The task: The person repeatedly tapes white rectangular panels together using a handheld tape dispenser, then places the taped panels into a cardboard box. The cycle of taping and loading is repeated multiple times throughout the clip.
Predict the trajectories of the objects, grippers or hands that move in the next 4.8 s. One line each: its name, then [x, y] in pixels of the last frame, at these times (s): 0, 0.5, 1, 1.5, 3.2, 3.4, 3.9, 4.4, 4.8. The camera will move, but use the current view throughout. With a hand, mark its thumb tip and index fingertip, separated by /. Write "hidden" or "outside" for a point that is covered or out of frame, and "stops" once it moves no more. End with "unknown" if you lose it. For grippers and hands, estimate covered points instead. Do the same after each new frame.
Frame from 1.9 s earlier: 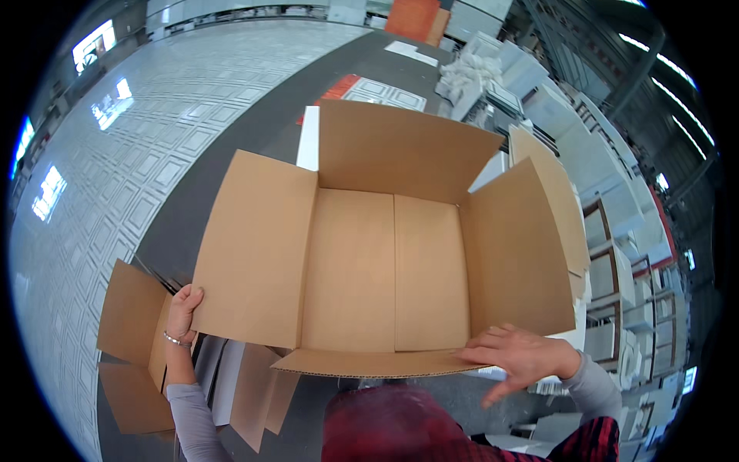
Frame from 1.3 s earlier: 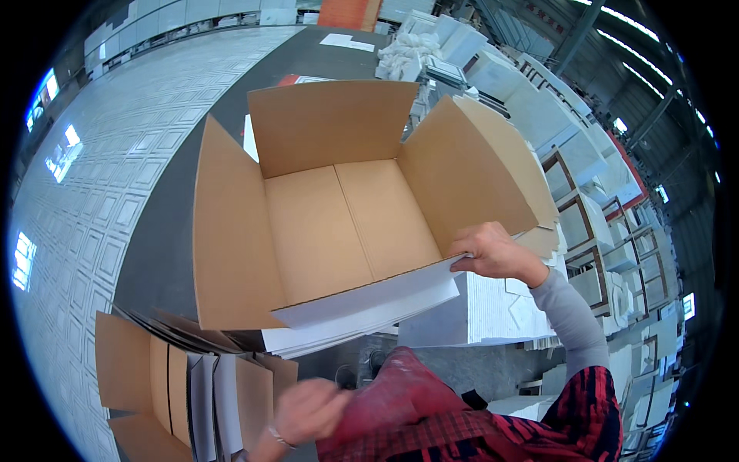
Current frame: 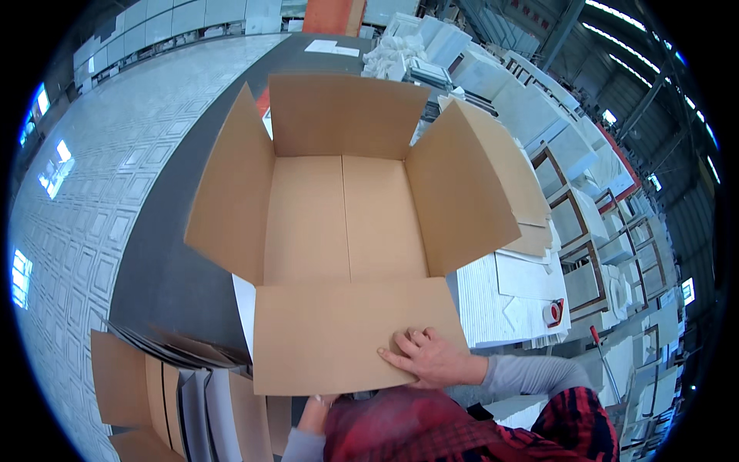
open cardboard box, white outside and brown inside: [344, 225] [339, 219] [298, 220] [312, 217] hidden hidden [144, 423] [126, 420] [126, 414]
left hand: [356, 374]/[349, 353] [235, 335]/[231, 316] [156, 314]/[157, 308] [302, 257]/[292, 227] unknown
right hand: [407, 379]/[382, 351] [427, 305]/[406, 267] [425, 122]/[430, 94] [408, 143]/[400, 144] unknown

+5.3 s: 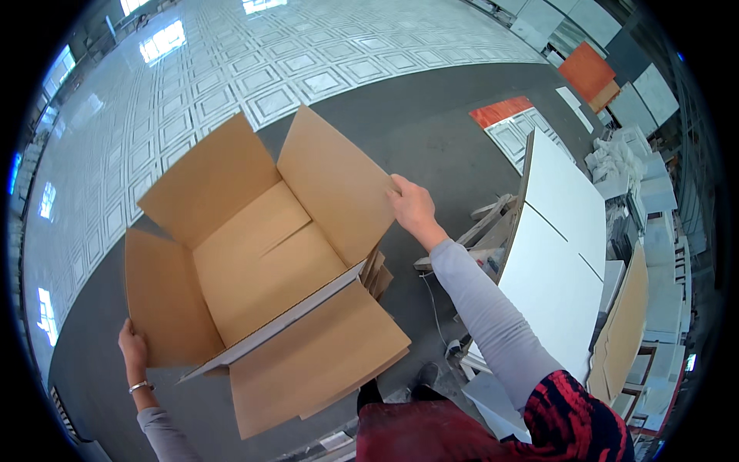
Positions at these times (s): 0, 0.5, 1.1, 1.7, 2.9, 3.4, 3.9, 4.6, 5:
open cardboard box, white outside and brown inside: [260, 254] [282, 251] [282, 251] [282, 251] hidden hidden hidden hidden hidden
white folding cardboard box: [557, 243] [557, 243] [549, 281] [549, 294] [631, 409] [622, 414] [600, 438] outside outside
left hand: [135, 332]/[134, 322] [155, 300]/[138, 289] [483, 307]/[468, 296] [483, 343]/[472, 316] outside/[578, 459] [595, 453]/[624, 429] [613, 431]/[627, 431] [612, 437]/[617, 441] [610, 456]/[612, 446]
right hand: [389, 191]/[390, 176] [424, 270]/[428, 247] [560, 372]/[565, 372] [560, 374]/[567, 367] [603, 447]/[615, 437] [607, 452]/[619, 438] outside/[618, 459] unknown

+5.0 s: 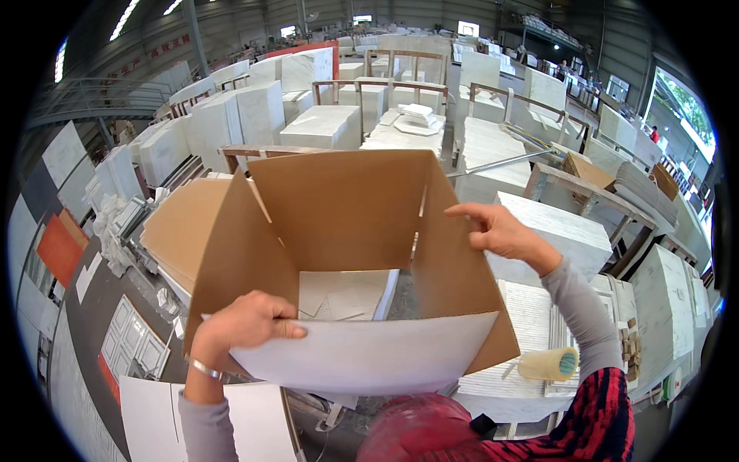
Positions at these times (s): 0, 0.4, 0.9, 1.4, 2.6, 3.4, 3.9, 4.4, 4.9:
white folding cardboard box: [346, 277] [363, 275] [361, 262] [382, 278] [362, 303] [352, 297] [355, 295] [360, 311] [350, 313]
stack of flattened white boxes: [191, 425] [191, 425] [191, 425] [191, 425] [191, 425] [191, 425] [191, 425] [202, 449] [179, 409]
left hand: [301, 334]/[288, 327] [337, 309]/[334, 286] [350, 183]/[343, 158] [336, 300]/[332, 286] [392, 389]/[371, 357] [359, 379]/[372, 363] [232, 356]/[235, 349] [272, 406]/[266, 410] [231, 389]/[224, 370]
right hand: [476, 240]/[449, 215] [485, 266]/[463, 243] [468, 269]/[454, 244] [486, 277]/[479, 260] [374, 316]/[365, 311] [431, 272]/[437, 261] [431, 259]/[438, 246] [436, 275]/[439, 264] [427, 292]/[432, 282]

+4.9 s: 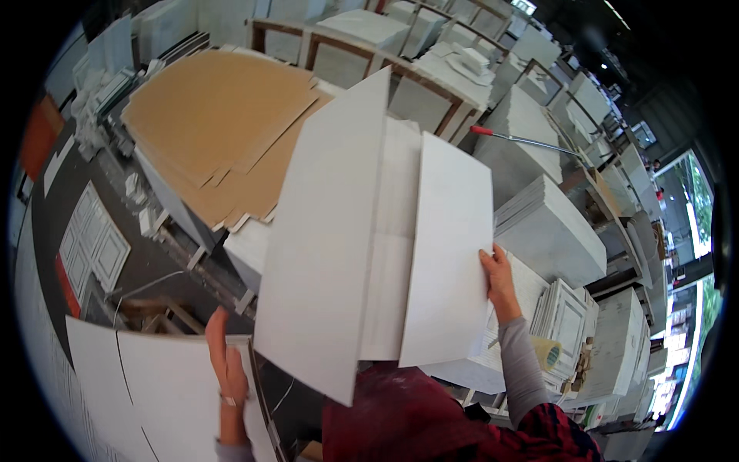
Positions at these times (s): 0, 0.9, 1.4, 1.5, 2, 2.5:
white folding cardboard box: [381, 248] [346, 228] [335, 226] [333, 229] [369, 263] [374, 264]
left hand: [237, 347]/[223, 314] [302, 326]/[276, 311] [243, 303]/[235, 296] [217, 313]/[209, 301] [268, 294]/[263, 285] [284, 289]/[273, 275]
right hand: [480, 251]/[481, 240] [396, 137]/[399, 119] [386, 134]/[376, 147] [402, 140]/[392, 149] [452, 192]/[458, 168] [343, 176]/[356, 160]

